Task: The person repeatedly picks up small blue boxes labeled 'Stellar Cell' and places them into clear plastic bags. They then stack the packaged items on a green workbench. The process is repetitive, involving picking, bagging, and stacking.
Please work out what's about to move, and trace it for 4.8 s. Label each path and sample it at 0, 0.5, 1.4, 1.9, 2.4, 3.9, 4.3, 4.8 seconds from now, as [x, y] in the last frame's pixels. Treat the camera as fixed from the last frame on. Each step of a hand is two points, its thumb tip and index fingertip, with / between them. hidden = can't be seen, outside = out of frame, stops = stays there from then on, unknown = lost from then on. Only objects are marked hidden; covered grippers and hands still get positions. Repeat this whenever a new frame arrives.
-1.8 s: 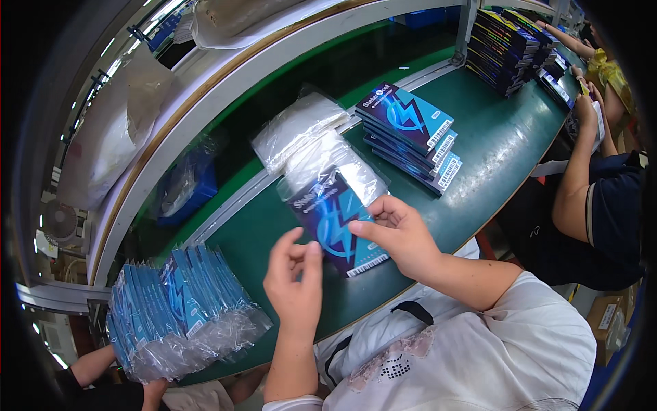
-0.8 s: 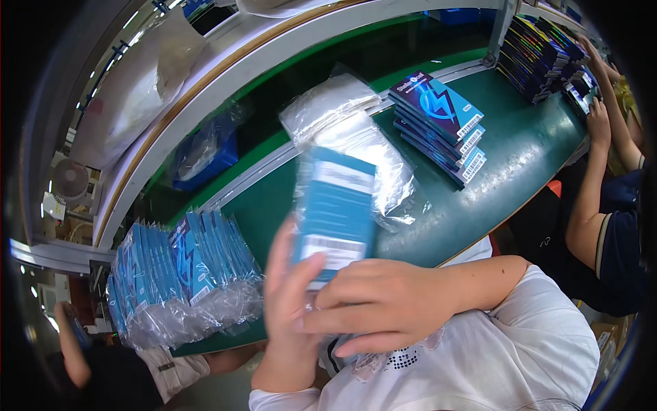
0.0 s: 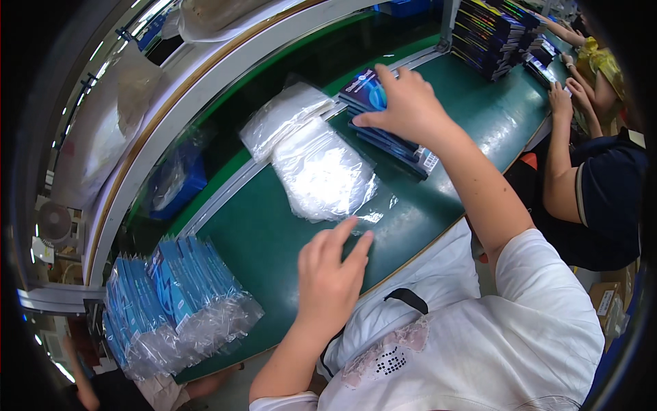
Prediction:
blue Stellar Cell box: [382, 103] [415, 222] [372, 222] [324, 195] [346, 227] hidden hidden hidden
clear plastic bag: [323, 173] [324, 171] [344, 180] [323, 185] [343, 230] hidden hidden hidden
left hand: [357, 261]/[365, 233] [348, 220]/[348, 210] [343, 240]/[334, 221] [343, 255]/[349, 227] [325, 272]/[317, 241] [237, 368]/[227, 358] [247, 357]/[238, 347] [307, 300]/[298, 287]
right hand: [370, 105]/[379, 68] [412, 199]/[384, 193] [387, 213]/[391, 212] [362, 250]/[345, 181] [352, 347]/[325, 338] [183, 234]/[213, 227] [211, 260]/[225, 273] [297, 187]/[308, 147]

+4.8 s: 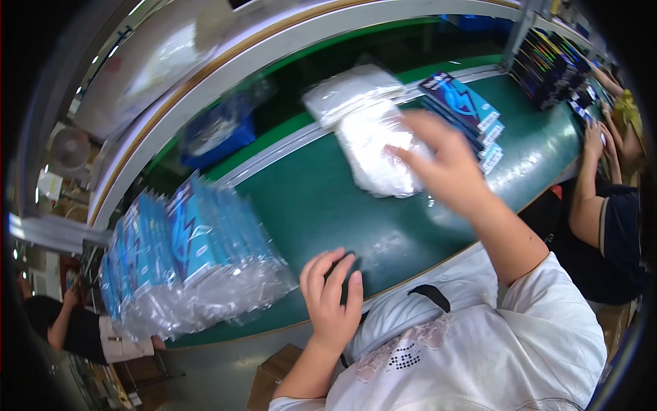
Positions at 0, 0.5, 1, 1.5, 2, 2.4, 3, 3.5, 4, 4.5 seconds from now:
blue Stellar Cell box: [460, 101] [465, 88] [442, 245] [419, 219] [388, 211] [355, 196] [459, 169] [204, 215] [182, 232] hidden
clear plastic bag: [380, 149] [396, 142] [407, 141] [398, 145] [358, 172] [294, 161] [473, 181] [210, 223] [187, 254] hidden
left hand: [354, 275]/[349, 259] [386, 192]/[392, 180] [392, 186]/[388, 179] [365, 195]/[364, 189] [357, 183]/[359, 168] [327, 170]/[322, 152] [403, 222]/[422, 214] [217, 259]/[171, 226] [200, 238]/[170, 220] [386, 199]/[393, 188]
right hand: [385, 152]/[392, 120] [459, 116]/[481, 75] [452, 223]/[415, 204] [427, 202]/[412, 180] [404, 206]/[403, 193] [396, 211]/[385, 201] [469, 212]/[466, 177] [403, 278]/[386, 248] [487, 122]/[481, 113] [458, 129]/[478, 92]

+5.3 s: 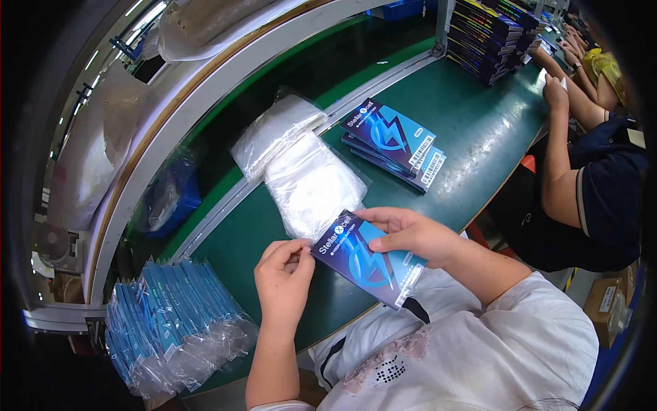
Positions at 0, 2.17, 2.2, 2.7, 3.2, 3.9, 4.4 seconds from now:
blue Stellar Cell box: [389, 135] [387, 129] [387, 128] [411, 182] [341, 244] [330, 236] [394, 212]
clear plastic bag: hidden [317, 191] [317, 191] [315, 188] [309, 179] [302, 200] [390, 228]
left hand: [304, 249]/[306, 241] [235, 289]/[212, 270] [272, 274]/[253, 250] [301, 221]/[302, 208] [295, 225]/[296, 210] [306, 228]/[307, 214] [350, 245]/[365, 229]
right hand: [371, 247]/[349, 221] [371, 144]/[378, 111] [371, 141]/[382, 102] [411, 139]/[380, 157] [343, 229]/[317, 206] [336, 230]/[345, 238] [396, 220]/[380, 217]

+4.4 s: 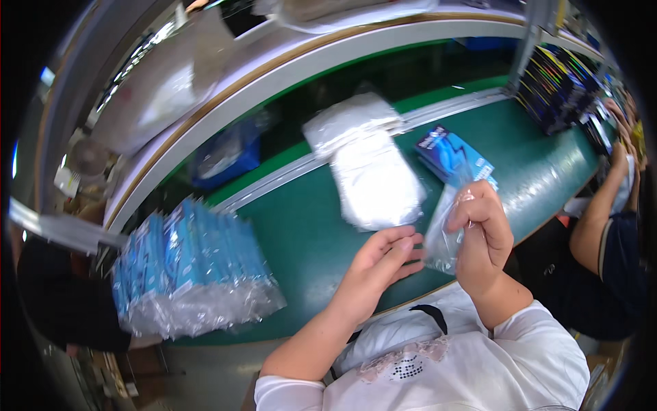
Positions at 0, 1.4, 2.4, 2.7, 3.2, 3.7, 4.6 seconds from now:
blue Stellar Cell box: [454, 156] [451, 143] [424, 246] [409, 230] [408, 217] [402, 224] [431, 231]
clear plastic bag: [377, 182] [376, 181] [375, 180] [375, 178] [369, 177] [378, 186] [433, 239]
left hand: [403, 240]/[415, 230] [358, 228]/[366, 218] [365, 200]/[368, 186] [352, 201]/[355, 192] [364, 212]/[366, 196] [376, 239]/[385, 227] [393, 226]/[417, 219]
right hand: [453, 224]/[441, 218] [440, 158]/[468, 118] [429, 224]/[400, 199] [411, 212]/[389, 189] [415, 204]/[414, 176] [411, 212]/[419, 208] [425, 255]/[420, 250]

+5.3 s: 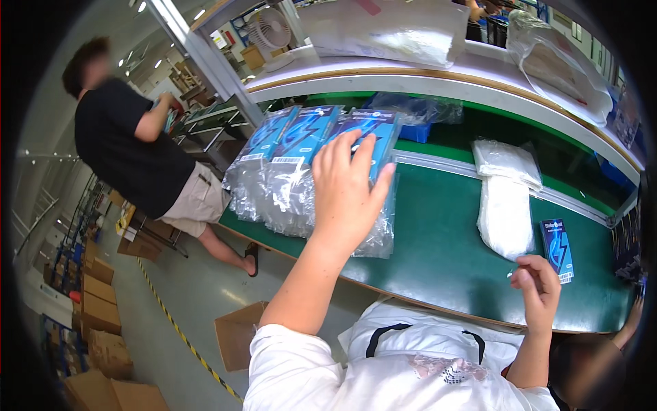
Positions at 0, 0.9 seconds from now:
left hand: [390, 168]/[371, 142] [489, 246]/[493, 245]
right hand: [521, 271]/[520, 263] [544, 257]/[569, 236]

